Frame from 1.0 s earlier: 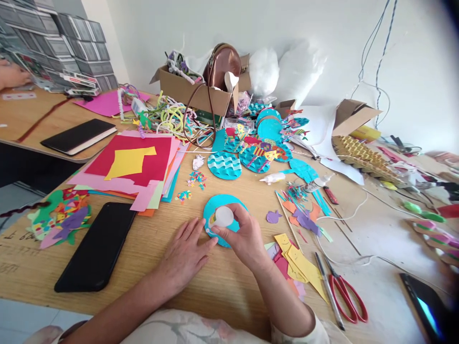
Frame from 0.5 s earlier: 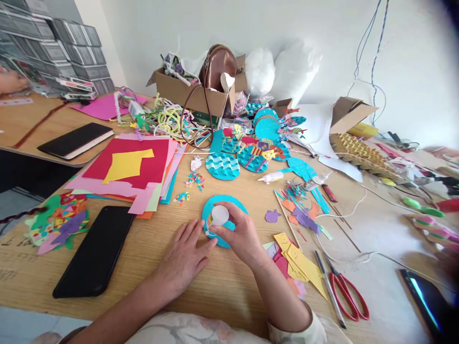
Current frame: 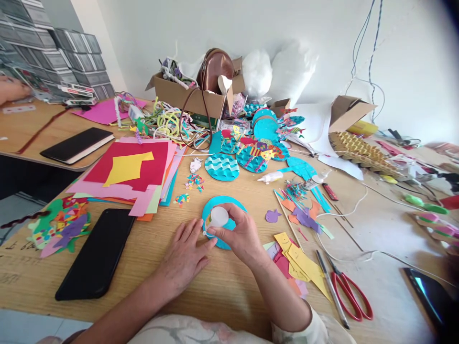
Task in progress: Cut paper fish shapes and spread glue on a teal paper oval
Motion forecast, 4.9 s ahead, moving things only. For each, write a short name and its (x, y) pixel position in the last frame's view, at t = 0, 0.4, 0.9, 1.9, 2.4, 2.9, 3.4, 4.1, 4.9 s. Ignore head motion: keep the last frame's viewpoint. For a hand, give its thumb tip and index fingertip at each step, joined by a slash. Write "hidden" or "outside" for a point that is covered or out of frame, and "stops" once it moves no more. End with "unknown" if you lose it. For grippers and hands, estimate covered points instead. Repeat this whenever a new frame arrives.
small white glue bottle: (217, 218) (218, 217) (215, 220) (214, 219) (215, 218) (212, 219) (225, 212) (241, 208) (239, 206)
left hand: (205, 255)/(213, 242) (206, 258)/(216, 247) (212, 269)/(219, 248) (213, 267)/(218, 247) (213, 266)/(218, 246) (214, 268)/(219, 247) (213, 265)/(219, 246) (217, 252)/(220, 249) (224, 246)/(229, 243)
right hand: (208, 225)/(213, 215) (208, 222)/(215, 218) (205, 224)/(215, 222) (205, 228)/(211, 216) (205, 226)/(211, 215) (203, 223)/(213, 222) (216, 215)/(224, 208) (233, 214)/(238, 205) (230, 213)/(235, 202)

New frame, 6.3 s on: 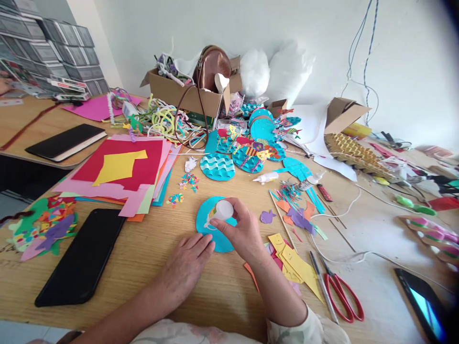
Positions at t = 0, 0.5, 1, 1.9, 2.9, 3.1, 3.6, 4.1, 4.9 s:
small white glue bottle: (221, 211) (210, 212) (205, 214) (208, 214) (207, 212) (206, 212) (206, 216) (206, 214) (205, 220)
right hand: (209, 219)/(217, 208) (200, 220)/(206, 211) (198, 217)/(207, 215) (201, 220)/(199, 202) (201, 225)/(200, 205) (201, 224)/(201, 209) (199, 226)/(204, 217) (198, 223)/(206, 219) (198, 222)/(208, 225)

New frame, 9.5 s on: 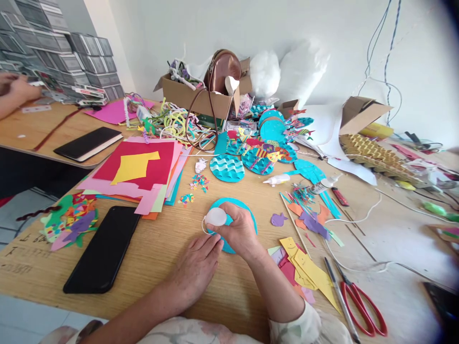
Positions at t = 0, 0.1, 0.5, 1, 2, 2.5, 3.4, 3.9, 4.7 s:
right hand: (209, 220)/(218, 225) (209, 219)/(218, 224) (208, 220)/(217, 226) (211, 219)/(218, 213) (212, 224)/(218, 220) (210, 222)/(218, 223) (210, 224)/(218, 223) (211, 222)/(220, 219) (211, 225)/(215, 215)

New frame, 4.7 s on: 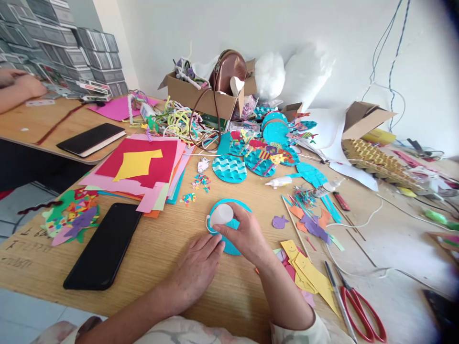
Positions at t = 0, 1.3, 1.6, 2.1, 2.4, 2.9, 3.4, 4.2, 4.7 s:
right hand: (213, 225)/(217, 215) (213, 221)/(221, 223) (214, 219)/(221, 223) (212, 219)/(221, 224) (211, 223)/(220, 220) (213, 224)/(220, 216) stops

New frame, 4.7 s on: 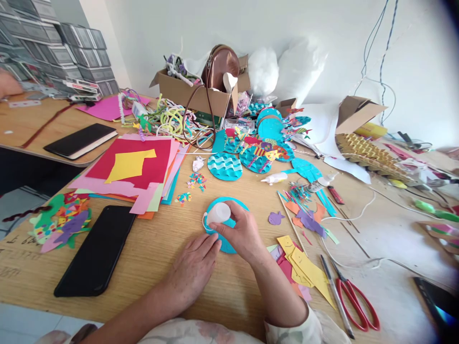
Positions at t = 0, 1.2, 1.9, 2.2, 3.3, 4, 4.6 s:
small white glue bottle: (219, 215) (218, 216) (216, 218) (216, 218) (228, 214) stops
right hand: (209, 225)/(214, 215) (209, 224)/(215, 216) (208, 224)/(215, 222) (208, 224)/(216, 222) (219, 221)/(226, 214) (221, 222)/(227, 214) (222, 224)/(228, 216)

